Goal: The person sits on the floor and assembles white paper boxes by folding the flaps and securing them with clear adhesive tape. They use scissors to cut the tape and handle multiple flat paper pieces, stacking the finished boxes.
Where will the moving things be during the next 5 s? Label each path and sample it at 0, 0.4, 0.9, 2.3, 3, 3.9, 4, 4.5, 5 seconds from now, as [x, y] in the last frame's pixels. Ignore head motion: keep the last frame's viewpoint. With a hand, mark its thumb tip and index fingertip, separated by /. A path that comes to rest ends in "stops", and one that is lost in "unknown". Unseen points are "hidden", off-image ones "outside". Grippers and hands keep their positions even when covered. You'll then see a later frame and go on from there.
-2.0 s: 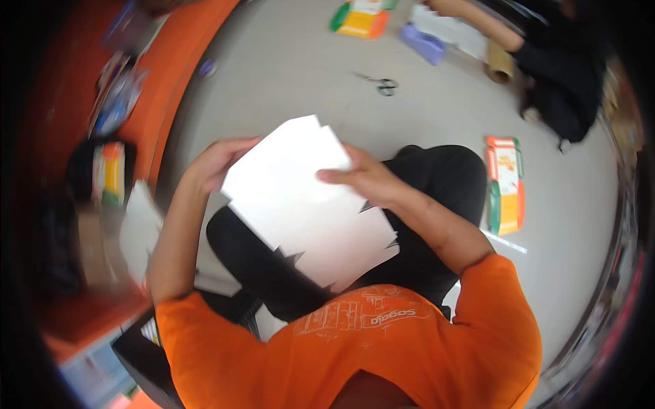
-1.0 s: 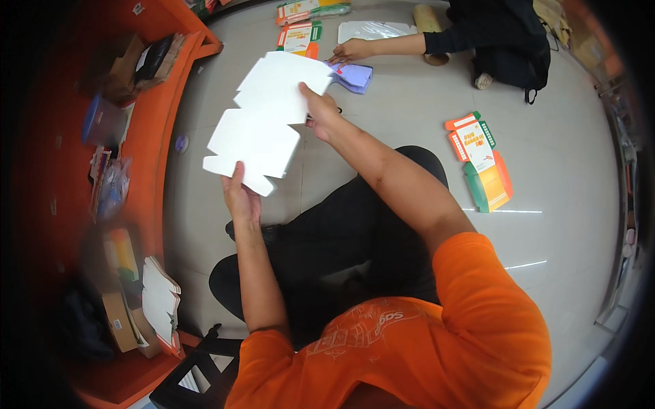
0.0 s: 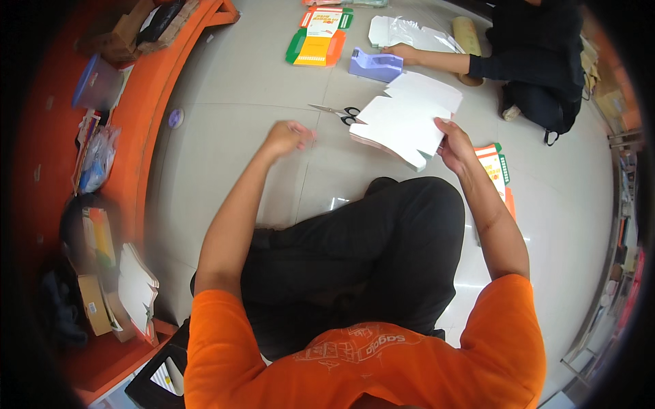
stack of white box blanks with colorful printed side: [319, 36] [319, 36] [319, 41] [288, 33] [248, 193] [172, 189] [182, 195] [248, 165] [252, 160]
left hand: [308, 135]/[305, 134] [291, 64]/[271, 65] [303, 54]/[286, 59] [292, 53]/[268, 47] [227, 207]/[230, 185] [141, 159]/[104, 100] [163, 161]/[148, 117] [237, 159]/[222, 144] [242, 160]/[224, 149]
right hand: [437, 117]/[430, 118] [440, 132]/[437, 132] [431, 108]/[436, 105] [250, 19]/[286, 20] [312, 169]/[301, 138] [267, 167]/[266, 137] [265, 171]/[264, 142] [278, 157]/[284, 133] [286, 158]/[286, 133]

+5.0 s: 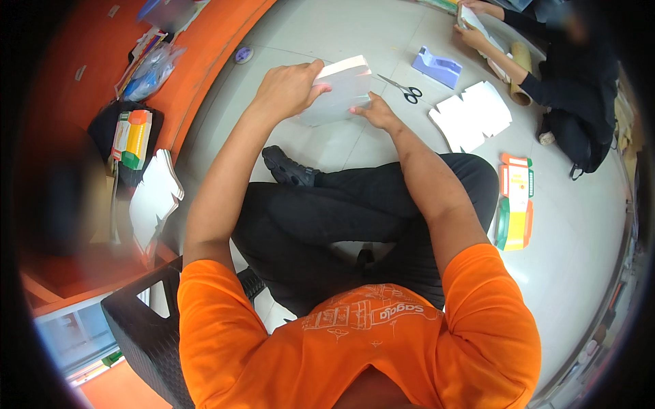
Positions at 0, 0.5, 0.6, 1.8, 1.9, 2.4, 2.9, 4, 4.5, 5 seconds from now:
stack of white box blanks with colorful printed side: [336, 92] [300, 151] [311, 176] [361, 211] [360, 212] [357, 211] [357, 203] [352, 189] [356, 198] [357, 203]
clear tape roll on purple core: [244, 55] [244, 55] [244, 55] [244, 55] [244, 55] [244, 55] [244, 55] [246, 59] [302, 57] [328, 79]
left hand: [327, 89]/[312, 76] [276, 90]/[264, 76] [284, 116]/[279, 104] [356, 158]/[353, 143] [357, 159]/[354, 144] [357, 153]/[356, 142] [332, 109]/[332, 111] [250, 69]/[243, 61] [285, 56]/[292, 60] [297, 89]/[316, 82]
right hand: [350, 111]/[354, 92] [358, 159]/[358, 128] [364, 180]/[364, 151] [402, 203]/[424, 205] [379, 153]/[392, 134] [361, 141]/[373, 125] [366, 143]/[372, 136] [367, 143]/[367, 134] [365, 144]/[367, 136] [360, 137]/[362, 134]

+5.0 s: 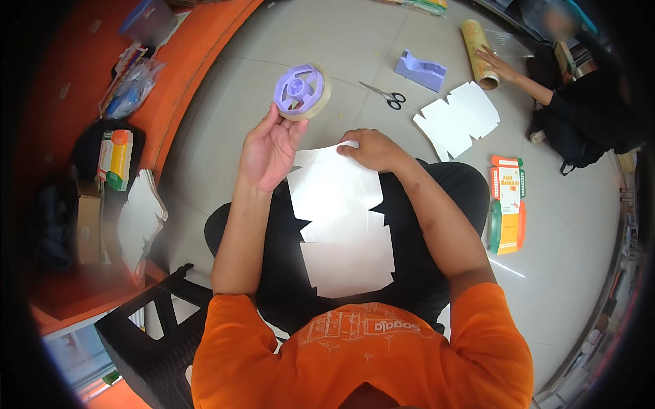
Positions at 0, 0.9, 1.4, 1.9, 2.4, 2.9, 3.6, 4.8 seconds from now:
clear tape roll on purple core: [302, 92] [319, 112] [334, 111] [321, 130] [334, 115] [334, 128] [346, 144] [347, 152]
left hand: [270, 104]/[290, 96] [282, 123]/[293, 105] [309, 127]/[310, 103] [317, 139]/[312, 93] [297, 116]/[336, 109] [290, 109]/[334, 104] [326, 142]/[330, 128] [312, 147]/[327, 146]
right hand: [342, 150]/[344, 145] [348, 132]/[344, 107] [370, 101]/[348, 113] [361, 107]/[335, 127] [346, 129]/[353, 101] [343, 145]/[347, 116] [335, 158]/[336, 128] [340, 164]/[333, 141]

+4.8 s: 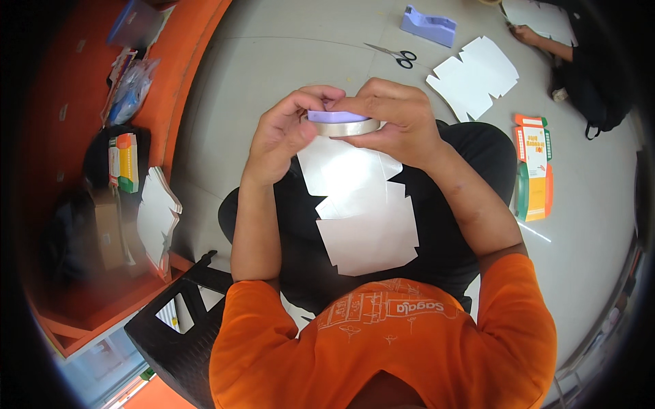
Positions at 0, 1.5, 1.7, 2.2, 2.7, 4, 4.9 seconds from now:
left hand: [309, 119]/[328, 115] [325, 134]/[329, 130] [305, 134]/[315, 130] [329, 132]/[327, 123] [291, 121]/[317, 118] [321, 128]/[314, 118] [318, 125]/[317, 117]
right hand: [346, 134]/[333, 110] [342, 144]/[337, 119] [344, 146]/[340, 115] [338, 149]/[333, 119] [344, 146]/[334, 112] [342, 147]/[329, 118] [349, 144]/[335, 113]

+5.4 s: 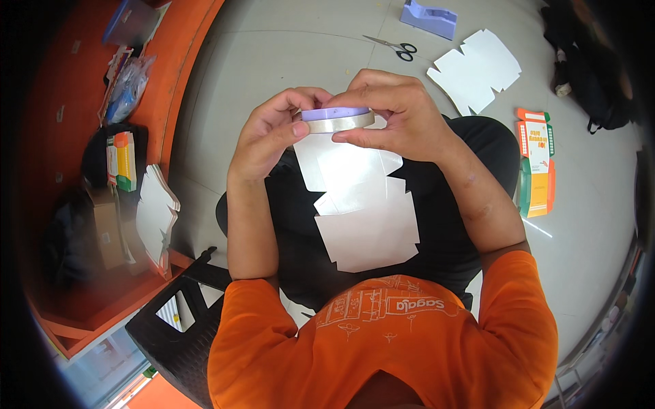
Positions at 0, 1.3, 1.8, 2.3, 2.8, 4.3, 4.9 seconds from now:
clear tape roll on purple core: [337, 119] [332, 122] [338, 126] [337, 126] [337, 126] [327, 120] [305, 101]
left hand: [310, 125]/[311, 117] [313, 126]/[309, 115] [310, 131]/[310, 121] [322, 127]/[313, 120] [329, 132]/[316, 119] [291, 116]/[299, 117] [256, 90]/[305, 77]
right hand: [342, 140]/[330, 112] [338, 143]/[332, 114] [345, 143]/[329, 113] [337, 145]/[329, 117] [342, 143]/[327, 115] [348, 141]/[329, 111] [345, 125]/[342, 101]

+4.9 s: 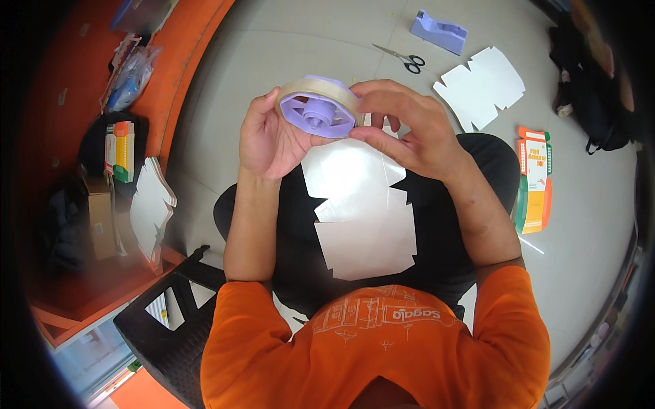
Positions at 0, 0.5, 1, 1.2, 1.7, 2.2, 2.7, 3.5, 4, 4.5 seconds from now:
clear tape roll on purple core: [318, 107] [345, 94] [339, 87] [339, 85] [336, 78] [353, 70] [352, 73] [362, 77] [368, 91] [373, 93]
left hand: [268, 91]/[319, 83] [302, 83]/[319, 68] [315, 85]/[323, 82] [319, 88]/[325, 83] [321, 87]/[318, 80] [344, 95]/[323, 81] [338, 91]/[319, 78] [350, 102]/[323, 74] [366, 130]/[344, 101] [372, 138]/[348, 102]
right hand: [357, 135]/[357, 110] [369, 102]/[376, 87] [353, 118]/[366, 84] [354, 110]/[368, 84] [349, 108]/[361, 83] [381, 72]/[388, 75] [387, 71]/[387, 67] [395, 64]/[379, 49] [381, 77]/[364, 69] [388, 76]/[372, 62]

